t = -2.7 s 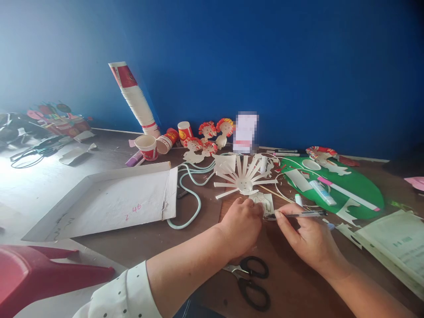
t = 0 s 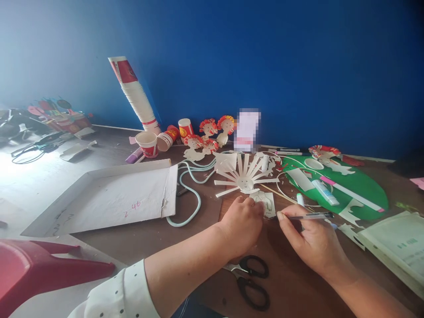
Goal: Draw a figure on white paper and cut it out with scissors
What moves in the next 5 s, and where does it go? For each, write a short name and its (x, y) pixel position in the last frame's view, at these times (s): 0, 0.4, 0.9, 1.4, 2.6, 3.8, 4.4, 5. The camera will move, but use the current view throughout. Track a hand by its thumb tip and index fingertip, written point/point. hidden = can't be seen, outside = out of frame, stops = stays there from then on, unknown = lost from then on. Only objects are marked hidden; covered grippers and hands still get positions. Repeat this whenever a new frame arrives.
black and clear pen: (303, 217) (307, 218) (304, 217) (306, 219) (304, 215) (297, 212) (296, 214) (297, 216)
right hand: (281, 216)/(283, 220) (283, 216)/(284, 220) (281, 215)/(283, 219) (282, 216)/(283, 218) (280, 213)/(280, 214) (275, 210)/(274, 214) (276, 212)/(276, 216) (275, 214)/(277, 218)

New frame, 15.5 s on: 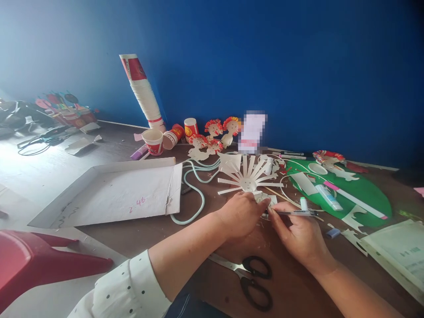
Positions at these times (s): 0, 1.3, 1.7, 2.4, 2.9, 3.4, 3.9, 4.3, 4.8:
black and clear pen: (293, 213) (292, 220) (321, 223) (289, 227) (287, 222) (287, 220) (289, 218) stops
left hand: (258, 215)/(270, 199) (256, 214)/(269, 198) (253, 216)/(269, 197) (254, 217)/(271, 201) (265, 230)/(275, 212) (270, 246)/(267, 230) (267, 247)/(265, 222) (268, 244)/(264, 214) (267, 239)/(262, 214)
right hand: (271, 211)/(270, 211) (269, 215)/(265, 212) (287, 214)/(284, 208) (282, 216)/(274, 207) (282, 213)/(276, 209) (284, 214)/(275, 207) (280, 213)/(277, 208) stops

